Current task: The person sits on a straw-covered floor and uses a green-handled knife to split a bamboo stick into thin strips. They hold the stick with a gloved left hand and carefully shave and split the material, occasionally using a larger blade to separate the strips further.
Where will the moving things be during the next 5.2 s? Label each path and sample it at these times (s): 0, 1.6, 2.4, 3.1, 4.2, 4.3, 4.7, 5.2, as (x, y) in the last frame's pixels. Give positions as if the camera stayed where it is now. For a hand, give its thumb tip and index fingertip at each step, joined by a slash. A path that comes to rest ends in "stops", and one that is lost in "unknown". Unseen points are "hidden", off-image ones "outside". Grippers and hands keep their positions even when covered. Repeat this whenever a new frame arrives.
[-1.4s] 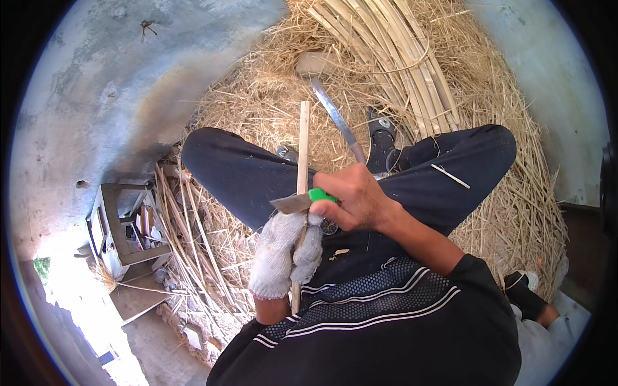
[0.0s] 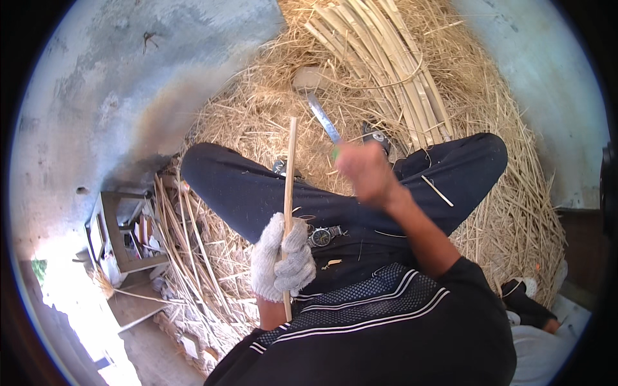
bamboo stick: (289, 212) (283, 223) (289, 221) (284, 220) (273, 214) (278, 223) (279, 216) (284, 220)
green-handled knife: (335, 152) hidden (308, 225) (296, 180) (286, 205) (313, 134) (295, 217) (299, 228)
left hand: (274, 215)/(289, 243) (274, 220)/(288, 248) (286, 241)/(303, 250) (278, 222)/(294, 237) (260, 214)/(271, 242) (267, 220)/(274, 252) (254, 218)/(287, 243) (266, 230)/(290, 233)
right hand: (334, 159)/(347, 164) (329, 145)/(344, 154) (305, 235)/(322, 226) (288, 188)/(315, 183) (278, 200)/(303, 193) (304, 137)/(325, 149) (289, 226)/(309, 216) (291, 242)/(313, 228)

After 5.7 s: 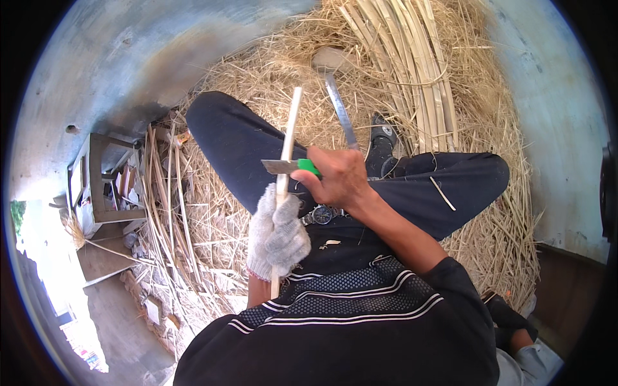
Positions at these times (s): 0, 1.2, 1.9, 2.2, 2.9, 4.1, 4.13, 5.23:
bamboo stick: (282, 187) (293, 182) (285, 175) (290, 177) (281, 167) (279, 163) (276, 165) (259, 169)
green-handled knife: (300, 166) (308, 167) (306, 166) (316, 168) (301, 150) (296, 126) (292, 126) (326, 139)
left hand: (266, 185)/(275, 218) (275, 179)/(295, 204) (280, 177)/(301, 192) (287, 181)/(305, 190) (282, 172)/(297, 184) (285, 172)/(292, 179) (284, 171)/(290, 177) (259, 180)/(277, 182)
right hand: (289, 175)/(321, 170) (296, 177)/(324, 170) (304, 172)/(319, 180) (313, 173)/(324, 179) (294, 146)/(321, 153) (286, 134)/(313, 134) (284, 132)/(311, 132) (374, 157)/(316, 166)

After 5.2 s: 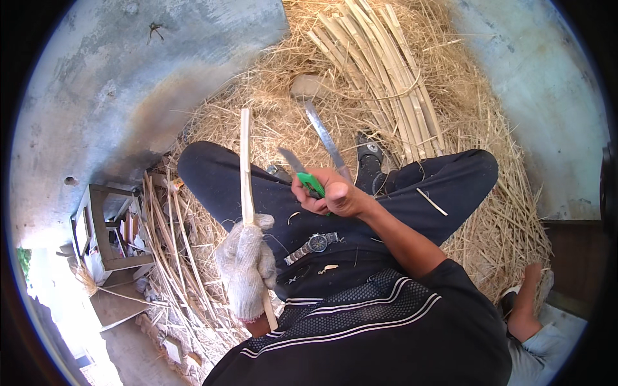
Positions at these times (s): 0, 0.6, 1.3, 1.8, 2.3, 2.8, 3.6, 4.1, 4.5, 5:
bamboo stick: (248, 214) (259, 217) (266, 215) (267, 206) (293, 232) (273, 200) (280, 204) (260, 209) (266, 201) (282, 200)
green-handled knife: (304, 177) (279, 196) (293, 182) (286, 168) (312, 157) (337, 148) (292, 148) (330, 122) (304, 171) (298, 179)
left hand: (249, 225)/(267, 223) (261, 225)/(275, 223) (270, 222)/(282, 218) (272, 209)/(280, 207) (301, 239)/(304, 239) (266, 202)/(290, 202) (284, 213)/(280, 196) (254, 214)/(267, 198) (261, 210)/(282, 200) (285, 212)/(293, 210)
right hand: (348, 189)/(301, 202) (283, 210)/(293, 192) (296, 195)/(306, 182) (285, 175)/(304, 171) (382, 72)/(382, 84) (326, 155)/(334, 159) (299, 143)/(308, 143) (327, 124)/(335, 135) (300, 185)/(303, 171) (291, 191)/(316, 178)

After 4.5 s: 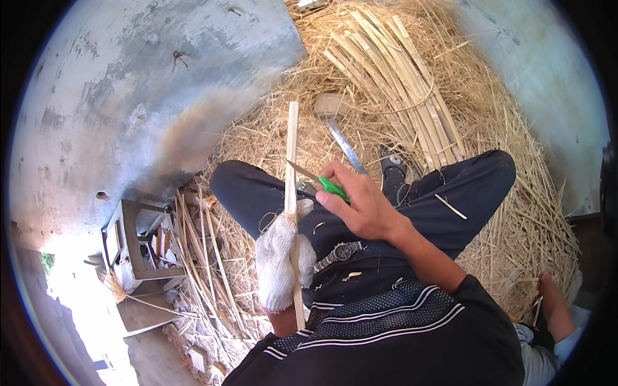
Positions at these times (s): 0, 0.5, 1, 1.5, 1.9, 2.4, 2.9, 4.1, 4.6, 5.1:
bamboo stick: (291, 210) (306, 210) (288, 217) (312, 211) (281, 220) (301, 201) (298, 207) (307, 207) (303, 203) (312, 201)
green-handled knife: (323, 182) (320, 190) (391, 82) (325, 188) (404, 75) (318, 200) (311, 187) (321, 191) (370, 120) (323, 181)
left hand: (286, 218)/(306, 210) (308, 220)/(316, 219) (284, 219)/(305, 223) (311, 213)/(328, 218) (276, 225)/(301, 228) (302, 221)/(310, 222) (296, 202)/(313, 208) (312, 227)/(313, 210) (292, 194)/(315, 213) (311, 197)/(323, 216)
right hand: (320, 195)/(323, 183) (314, 202)/(337, 190) (388, 85)/(392, 97) (329, 198)/(343, 187) (403, 77)/(404, 98) (320, 215)/(334, 202) (313, 196)/(328, 186) (324, 200)/(339, 191) (373, 125)/(379, 145) (326, 190)/(345, 184)

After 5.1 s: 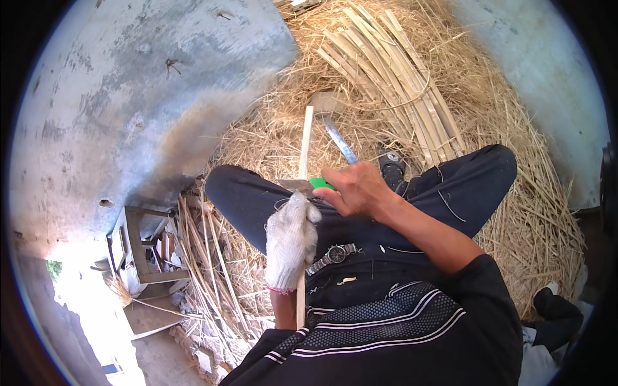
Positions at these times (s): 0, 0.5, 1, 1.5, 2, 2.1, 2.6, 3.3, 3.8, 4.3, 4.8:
bamboo stick: (301, 205) (283, 210) (291, 204) (290, 225) (290, 205) (293, 209) (283, 210) (261, 206) (282, 206) (292, 233) (284, 210)
green-handled knife: (313, 183) (386, 78) (308, 177) (378, 52) (305, 184) (305, 164) (295, 118) (318, 140) (294, 174) (394, 54) (298, 188)
left hand: (299, 200)/(313, 219) (285, 208)/(301, 223) (288, 199)/(306, 218) (272, 228)/(298, 248) (280, 206)/(308, 226) (283, 211)/(309, 232) (279, 209)/(296, 230) (252, 217)/(279, 234) (298, 236)/(294, 237) (286, 250)/(299, 272) (281, 223)/(290, 248)
right hand: (315, 193)/(336, 185) (381, 80)/(384, 93) (310, 186)/(330, 180) (372, 64)/(379, 75) (308, 194)/(326, 183) (309, 182)/(329, 173) (298, 128)/(322, 124) (317, 151)/(328, 151) (297, 180)/(319, 171) (386, 51)/(395, 68) (304, 198)/(323, 189)

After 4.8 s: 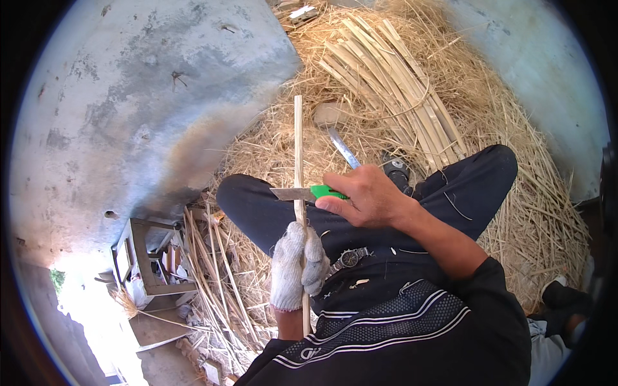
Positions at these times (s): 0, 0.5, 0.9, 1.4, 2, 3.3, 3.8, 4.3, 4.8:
bamboo stick: (300, 214) (341, 240) (292, 217) (307, 214) (304, 211) (317, 215) (311, 212) stops
green-handled knife: (314, 193) (391, 78) (339, 147) (592, 268) (321, 205) (394, 94) (324, 198) (321, 197) (384, 96)
left hand: (298, 227)/(307, 252) (339, 270)/(337, 275) (292, 226)/(313, 242) (307, 225)/(328, 234) (304, 222)/(310, 218) (301, 215)/(320, 235) (296, 211)/(317, 240) (304, 218)/(323, 239) (307, 227)/(332, 246)
right hand: (320, 203)/(337, 194) (384, 78)/(394, 103) (345, 153)/(354, 163) unknown

